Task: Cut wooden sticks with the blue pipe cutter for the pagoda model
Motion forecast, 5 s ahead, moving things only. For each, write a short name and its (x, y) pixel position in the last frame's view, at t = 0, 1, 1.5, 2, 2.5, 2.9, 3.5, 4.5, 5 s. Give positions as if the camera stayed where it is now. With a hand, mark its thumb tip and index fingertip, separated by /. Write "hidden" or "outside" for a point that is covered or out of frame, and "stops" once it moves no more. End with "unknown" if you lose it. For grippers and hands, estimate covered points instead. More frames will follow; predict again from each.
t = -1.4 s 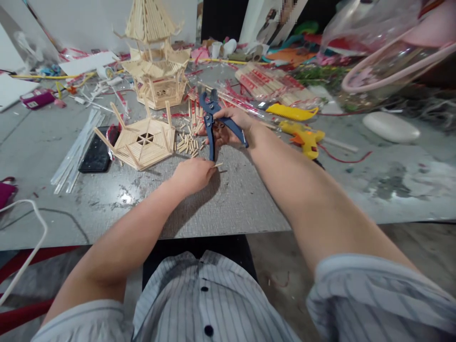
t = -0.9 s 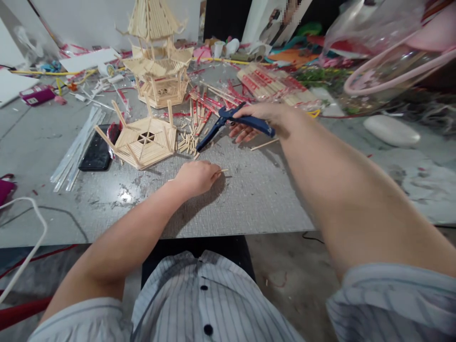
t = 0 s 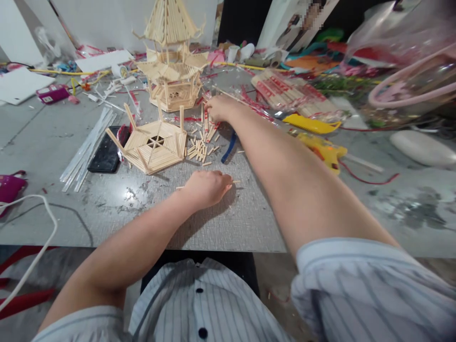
hexagonal wooden stick base with posts: (155, 143) (155, 143) (155, 143) (155, 143) (155, 143) (154, 147) (166, 136) stops
black smartphone: (106, 151) (106, 151) (106, 151) (106, 151) (106, 151) (109, 151) (115, 145) (124, 155) (124, 157)
left hand: (228, 186)/(226, 184) (229, 187)/(225, 187) (229, 187)/(225, 186) (234, 186)/(224, 186) (188, 140)/(199, 132) (105, 146)/(99, 139) (123, 149)/(109, 144) (137, 152)/(119, 148) (135, 155)/(122, 146)

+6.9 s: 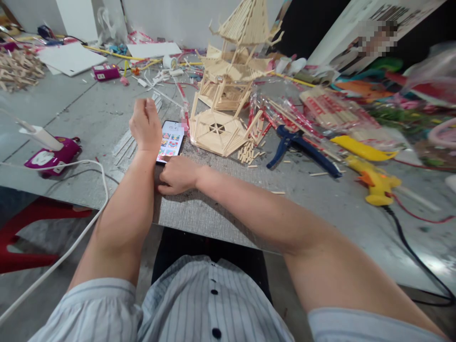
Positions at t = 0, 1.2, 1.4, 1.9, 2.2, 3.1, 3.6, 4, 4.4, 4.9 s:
blue pipe cutter: (294, 143) (294, 143) (294, 143) (294, 143) (294, 143) (292, 141) (292, 141) (288, 142) (286, 142) (303, 115)
left hand: (151, 98)/(160, 103) (147, 102)/(151, 108) (146, 101)/(150, 108) (135, 99)/(144, 108) (135, 100)/(145, 107) (241, 177)/(241, 173) (230, 166)/(230, 149) (228, 164)/(227, 146) (227, 164)/(226, 147) (236, 162)/(233, 149)
right hand: (156, 188)/(167, 182) (155, 184)/(165, 181) (155, 185)/(165, 182) (163, 182)/(173, 181) (173, 182)/(184, 181) (292, 147)/(294, 136) (298, 151)/(304, 143) (292, 152)/(303, 144) (299, 152)/(303, 142) (304, 140)/(314, 121)

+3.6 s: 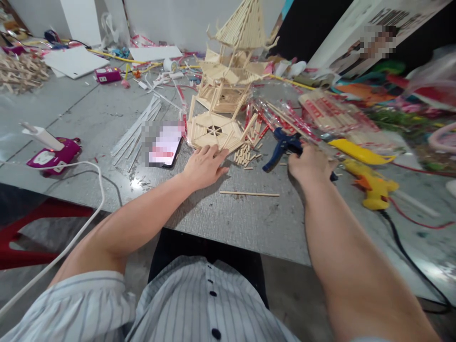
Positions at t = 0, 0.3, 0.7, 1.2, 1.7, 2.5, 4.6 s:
blue pipe cutter: (289, 143) (286, 144) (283, 144) (300, 118) (290, 114) (310, 126) (355, 111)
long thin wooden stick: (249, 194) (249, 194) (249, 194) (249, 194) (249, 194) (249, 194) (249, 144)
right hand: (294, 153)/(301, 146) (288, 155)/(300, 147) (295, 155)/(300, 145) (299, 143)/(309, 125) (281, 141)/(290, 121) (302, 155)/(265, 140) (284, 140)/(307, 112)

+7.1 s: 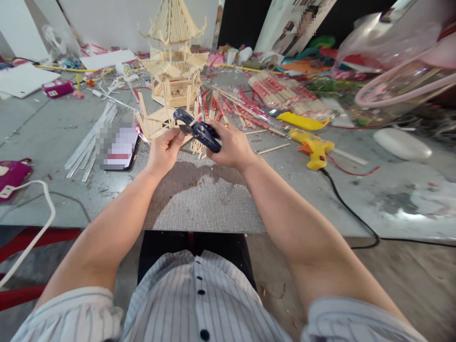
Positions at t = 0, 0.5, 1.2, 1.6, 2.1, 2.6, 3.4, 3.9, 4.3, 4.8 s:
right hand: (208, 150)/(202, 126) (210, 148)/(204, 124) (210, 149)/(204, 129) (209, 150)/(207, 137) (209, 149)/(203, 133) (210, 149)/(202, 126) (211, 148)/(204, 124) (210, 148)/(205, 129) (208, 148)/(206, 139) (209, 150)/(202, 128)

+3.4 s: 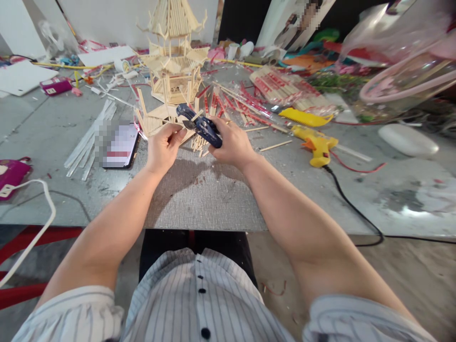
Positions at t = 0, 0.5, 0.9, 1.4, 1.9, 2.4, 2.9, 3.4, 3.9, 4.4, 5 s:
blue pipe cutter: (202, 125) (201, 126) (199, 124) (200, 126) (201, 127) (202, 127) (200, 126) (200, 127) (198, 124) (211, 136) (212, 138)
long thin wooden stick: (190, 123) (189, 122) (186, 119) (189, 122) (190, 123) (190, 124) (188, 122) (188, 123) (187, 121) (201, 132) (203, 131)
left hand: (187, 130)/(183, 137) (186, 129)/(183, 138) (183, 127)/(179, 135) (187, 129)/(184, 137) (188, 130)/(184, 140) (186, 130)/(185, 139) (186, 128)/(183, 140) (186, 130)/(182, 138) (185, 127)/(185, 135) (199, 140)/(195, 147) (199, 140)/(193, 149)
right hand: (212, 145)/(204, 120) (211, 146)/(205, 126) (209, 146)/(207, 136) (209, 148)/(203, 125) (210, 146)/(204, 123) (211, 146)/(205, 125) (211, 147)/(206, 134) (211, 146)/(205, 132) (210, 147)/(201, 126) (221, 156)/(212, 130) (222, 154)/(213, 130)

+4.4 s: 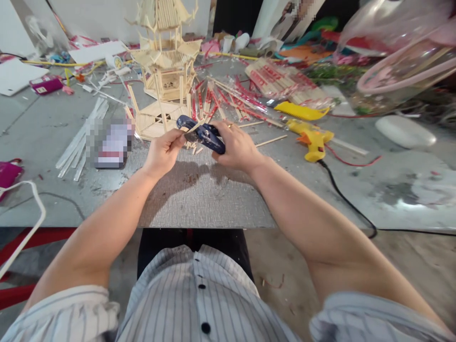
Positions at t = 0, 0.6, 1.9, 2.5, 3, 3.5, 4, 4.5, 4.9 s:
blue pipe cutter: (204, 134) (205, 135) (203, 134) (204, 136) (204, 136) (204, 137) (208, 144) (213, 157) (214, 157)
long thin wooden stick: (192, 130) (194, 129) (192, 129) (193, 131) (194, 132) (193, 132) (194, 137) (193, 146) (194, 147)
left hand: (190, 139)/(188, 146) (189, 138)/(185, 148) (188, 137)/(186, 144) (190, 138)/(187, 148) (189, 138)/(187, 149) (186, 139)/(187, 149) (192, 139)/(188, 152) (189, 151)/(189, 158) (189, 150)/(188, 158)
right hand: (214, 153)/(205, 127) (215, 152)/(206, 128) (213, 152)/(207, 129) (214, 154)/(206, 127) (214, 154)/(206, 129) (214, 154)/(208, 132) (219, 161)/(220, 159) (215, 172)/(218, 171) (215, 171)/(217, 169)

